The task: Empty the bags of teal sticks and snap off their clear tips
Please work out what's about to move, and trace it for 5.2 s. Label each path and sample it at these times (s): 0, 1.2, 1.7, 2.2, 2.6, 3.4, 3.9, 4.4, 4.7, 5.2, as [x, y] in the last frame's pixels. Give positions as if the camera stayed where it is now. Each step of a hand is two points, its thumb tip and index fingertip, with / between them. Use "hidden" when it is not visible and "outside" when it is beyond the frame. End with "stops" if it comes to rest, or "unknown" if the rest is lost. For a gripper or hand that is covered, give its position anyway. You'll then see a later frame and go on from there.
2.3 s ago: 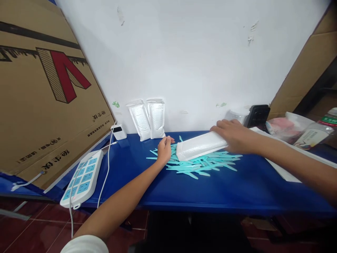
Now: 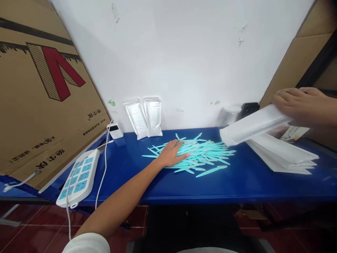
white plastic bag: [255, 125] hidden hidden [261, 143] [259, 139] [254, 135] stops
white plastic bag: [153, 117] [153, 117] [153, 117] [153, 117] [153, 117] [154, 115] [157, 115] [186, 125] [188, 130] [194, 144]

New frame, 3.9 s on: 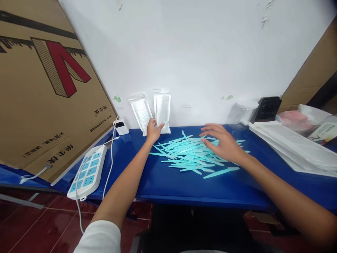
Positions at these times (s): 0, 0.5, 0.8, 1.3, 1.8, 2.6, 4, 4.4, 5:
white plastic bag: [162, 111] [194, 122] [195, 128] [202, 143] [208, 136] [237, 132] hidden hidden [306, 148]
left hand: [163, 123]/[158, 122] [198, 142]/[193, 142] [176, 128]/[178, 131] [177, 135]/[179, 137] [180, 135]/[182, 140] [184, 139]/[184, 140] [185, 140]/[185, 140] [179, 132]/[178, 130] [150, 120]/[146, 122]
right hand: [202, 140]/[200, 138] [189, 143]/[185, 140] [212, 139]/[208, 130] [221, 140]/[210, 131] [226, 132]/[218, 125] [258, 121]/[244, 117] unknown

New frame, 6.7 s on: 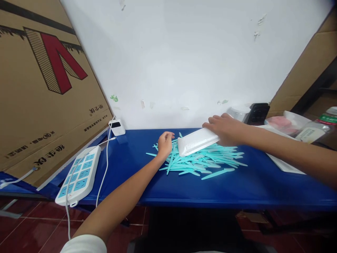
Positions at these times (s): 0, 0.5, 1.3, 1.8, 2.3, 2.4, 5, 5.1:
white plastic bag: [200, 141] [210, 137] [232, 135] [244, 131] [258, 129] [260, 130] hidden [273, 144]
left hand: [170, 134]/[174, 135] [178, 138]/[180, 138] [182, 142]/[183, 140] stops
right hand: [217, 139]/[205, 131] [226, 133]/[213, 125] [253, 126]/[236, 120] [265, 119]/[248, 116] [283, 120]/[263, 114] [286, 121]/[265, 114] unknown

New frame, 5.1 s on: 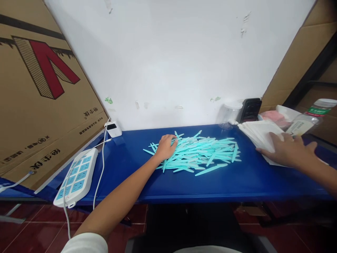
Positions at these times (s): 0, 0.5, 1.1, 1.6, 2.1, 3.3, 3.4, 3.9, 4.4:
white plastic bag: [266, 138] [259, 132] stops
small bunch of teal sticks: hidden hidden hidden hidden hidden [180, 132] [179, 130] [195, 128] [184, 140]
left hand: [177, 141]/[177, 139] [182, 161]/[177, 134] [173, 136]/[173, 137] [178, 142]/[179, 140] [177, 140]/[178, 140] [174, 132]/[172, 141] [175, 132]/[174, 142] [183, 137]/[182, 143] [181, 139]/[175, 145]
right hand: [256, 142]/[267, 132] [207, 165]/[204, 141] [188, 137]/[183, 134] [189, 139]/[185, 138] [195, 130]/[191, 130] [193, 128]/[189, 130] [189, 132]/[185, 136] [193, 130]/[194, 140] [187, 141]/[188, 147]

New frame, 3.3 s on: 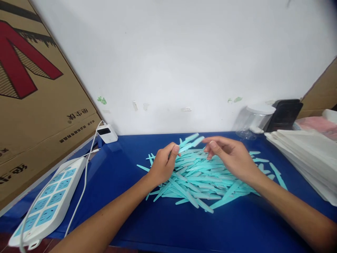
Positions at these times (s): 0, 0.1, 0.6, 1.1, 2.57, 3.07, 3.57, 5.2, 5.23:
small bunch of teal sticks: [187, 145] [186, 143] [213, 143] [195, 158] hidden hidden [283, 168] [288, 170] [287, 170]
clear plastic tips: hidden hidden hidden [186, 155] [141, 152] [140, 151] [141, 150] [135, 156] [135, 156]
left hand: [179, 147]/[177, 158] [180, 147]/[178, 160] [192, 156]/[191, 163] [189, 157]/[180, 164] [145, 148]/[140, 156] [141, 151]/[136, 154] [143, 154]/[142, 149] [139, 158]/[138, 155] [139, 158]/[138, 155]
right hand: [208, 143]/[201, 144] [202, 150]/[195, 151] [209, 147]/[210, 161] [198, 162]/[198, 169] unknown

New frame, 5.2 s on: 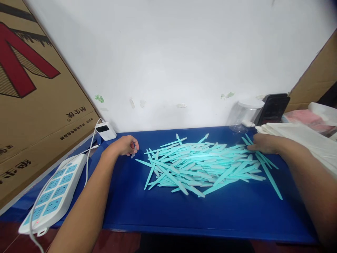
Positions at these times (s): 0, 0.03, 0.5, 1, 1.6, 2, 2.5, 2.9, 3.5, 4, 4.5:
small bunch of teal sticks: hidden hidden hidden hidden [240, 147] [223, 127] [201, 139] [201, 141] [201, 141] [200, 139] [204, 141]
left hand: [137, 154]/[137, 151] [137, 153]/[136, 151] [141, 145]/[137, 146] [150, 142]/[148, 142] [163, 143]/[163, 143] [172, 143]/[173, 144] [199, 158]/[196, 165] [192, 151]/[193, 165] [195, 154]/[196, 162] [185, 146]/[187, 157] [187, 148]/[189, 161]
right hand: [246, 146]/[256, 145] [247, 146]/[256, 145] [249, 142]/[259, 146] [245, 139]/[249, 140] [238, 150]/[247, 151] [225, 127]/[227, 140] [200, 136]/[200, 146] [197, 137]/[197, 143] [196, 142]/[194, 138] [199, 138]/[201, 143] [203, 134]/[200, 143]

